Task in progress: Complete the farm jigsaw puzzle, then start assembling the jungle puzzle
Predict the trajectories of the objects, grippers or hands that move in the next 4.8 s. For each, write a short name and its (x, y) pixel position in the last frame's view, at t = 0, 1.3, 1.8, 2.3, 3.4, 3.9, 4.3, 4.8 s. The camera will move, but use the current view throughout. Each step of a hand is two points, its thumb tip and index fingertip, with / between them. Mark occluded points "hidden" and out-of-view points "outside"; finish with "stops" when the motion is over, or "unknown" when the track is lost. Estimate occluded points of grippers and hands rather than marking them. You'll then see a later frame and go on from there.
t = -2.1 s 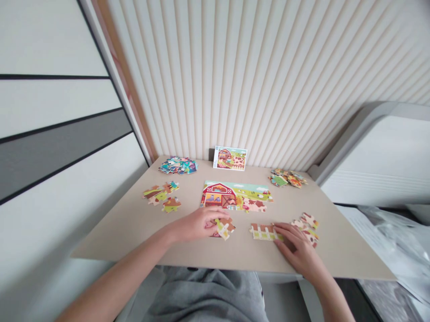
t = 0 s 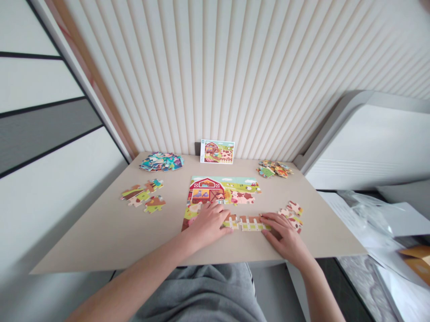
left hand: (232, 230)/(231, 217) (236, 234)/(233, 220) (219, 231)/(221, 217) (180, 225)/(183, 214) stops
right hand: (266, 231)/(260, 221) (263, 233)/(257, 223) (245, 238)/(237, 229) (246, 233)/(238, 222) (260, 228)/(255, 217) stops

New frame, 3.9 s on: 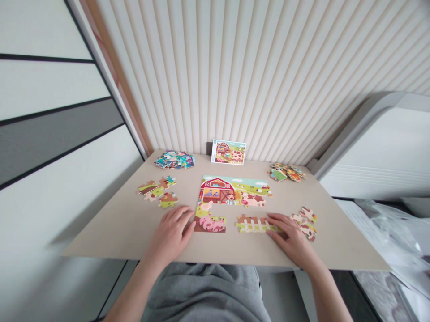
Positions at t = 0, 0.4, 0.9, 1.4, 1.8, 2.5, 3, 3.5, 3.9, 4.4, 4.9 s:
green and tan puzzle piece: (168, 200) (168, 200) (168, 200) (168, 200) (168, 200) (168, 200) (169, 200) (170, 200) (202, 217) (227, 228) (236, 211)
left hand: (192, 223)/(196, 214) (192, 223)/(195, 214) (192, 223)/(196, 214) (193, 224)/(197, 215) (193, 224)/(198, 218) (160, 209)/(160, 201) (169, 208)/(164, 199) (167, 205)/(167, 199) (195, 217)/(200, 209) (223, 225)/(227, 219) (228, 230)/(233, 226)
right hand: (271, 231)/(266, 221) (271, 231)/(267, 222) (271, 231)/(266, 222) (271, 232)/(266, 221) (271, 232)/(266, 222) (274, 230)/(268, 219) (273, 230)/(268, 220) (273, 230)/(268, 220) (274, 230)/(267, 221) (238, 232)/(231, 216) (246, 209)/(238, 202)

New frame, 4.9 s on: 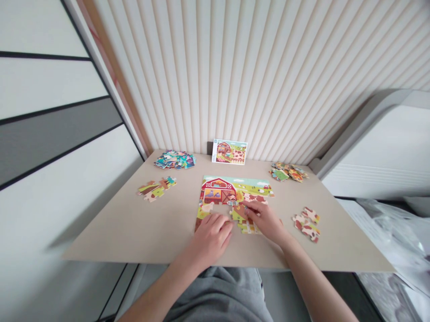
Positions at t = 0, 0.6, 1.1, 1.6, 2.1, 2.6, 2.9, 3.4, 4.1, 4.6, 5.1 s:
green and tan puzzle piece: (238, 213) (236, 212) (235, 212) (236, 208) (232, 212) (237, 211) (233, 204) (221, 198) (214, 204) (220, 208) (233, 219)
left hand: (230, 233)/(235, 228) (231, 235)/(236, 225) (227, 232)/(233, 223) (227, 229)/(233, 211) (227, 215)/(231, 202) (232, 210)/(242, 199) (230, 205)/(234, 197) (217, 200)/(216, 196) (214, 209)/(209, 209) (217, 216)/(212, 205) (233, 231)/(227, 222)
right hand: (248, 210)/(240, 204) (244, 209)/(236, 204) (243, 208)/(236, 205) (244, 208)/(241, 196) (242, 217)/(238, 210) (246, 219)/(240, 207) (253, 213)/(247, 206) (259, 215)/(252, 212) (258, 216)/(251, 212) (257, 216)/(251, 213) (246, 227)/(239, 215)

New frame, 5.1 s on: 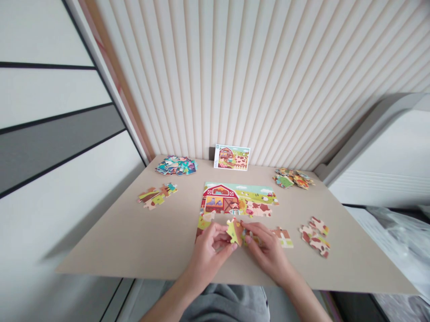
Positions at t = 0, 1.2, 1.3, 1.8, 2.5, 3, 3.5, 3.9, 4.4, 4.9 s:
green and tan puzzle piece: (236, 231) (219, 219) stops
brown puzzle piece with green stripe: (148, 195) (148, 195) (148, 195) (148, 195) (148, 195) (148, 195) (151, 193) (151, 197) (227, 236) (245, 231)
left hand: (235, 244)/(229, 233) (207, 236)/(214, 224) (208, 235)/(215, 225) (208, 236)/(214, 225) (192, 246)/(198, 232) (168, 223)/(172, 211) (154, 199)/(153, 190) (157, 200)/(154, 188) (225, 244)/(228, 212) (198, 235)/(204, 220)
right hand: (249, 240)/(242, 226) (229, 216)/(219, 213) (228, 216)/(219, 214) (224, 228)/(218, 223) (279, 232)/(277, 226) (275, 235)/(273, 227) (275, 235)/(273, 227) (276, 235)/(273, 227) (239, 234)/(235, 220) (251, 234)/(251, 221)

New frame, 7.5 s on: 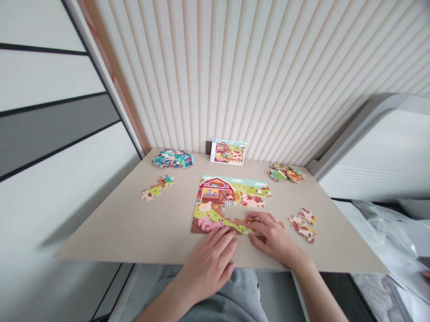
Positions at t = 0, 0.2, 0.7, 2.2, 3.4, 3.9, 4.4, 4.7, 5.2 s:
left hand: (233, 261)/(239, 242) (231, 261)/(233, 234) (230, 261)/(233, 234) (191, 238)/(199, 221) (190, 237)/(196, 223) (189, 237)/(195, 223) (189, 237)/(195, 223) (188, 236)/(197, 224) (168, 217)/(171, 204)
right hand: (255, 233)/(245, 226) (255, 232)/(243, 227) (253, 233)/(242, 229) (251, 240)/(248, 236) (294, 232)/(292, 223) (299, 232)/(305, 219) (299, 231)/(304, 222) stops

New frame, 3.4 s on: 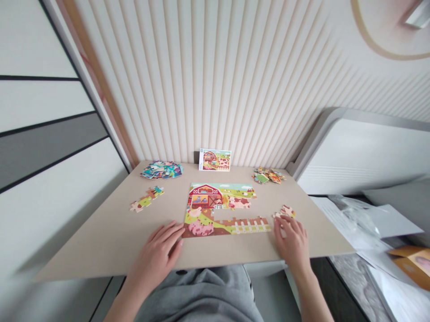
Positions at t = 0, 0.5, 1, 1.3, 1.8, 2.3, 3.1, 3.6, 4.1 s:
puzzle piece with teal figure: (156, 191) (156, 191) (156, 191) (156, 191) (156, 191) (156, 193) (157, 193) (205, 213) (221, 209)
left hand: (181, 243)/(187, 228) (180, 242)/(186, 228) (180, 242)/(186, 228) (179, 241)/(188, 229) (159, 226)/(162, 213) (158, 197)/(157, 191) (160, 199)/(154, 188) (204, 217)/(199, 211) (201, 223)/(205, 210)
right hand: (276, 226)/(274, 219) (281, 226)/(286, 215) (281, 226)/(286, 217) (281, 226)/(286, 218) (281, 226)/(287, 218) (281, 226)/(286, 219) (281, 226)/(286, 219) (236, 228)/(234, 216) (228, 208)/(225, 205)

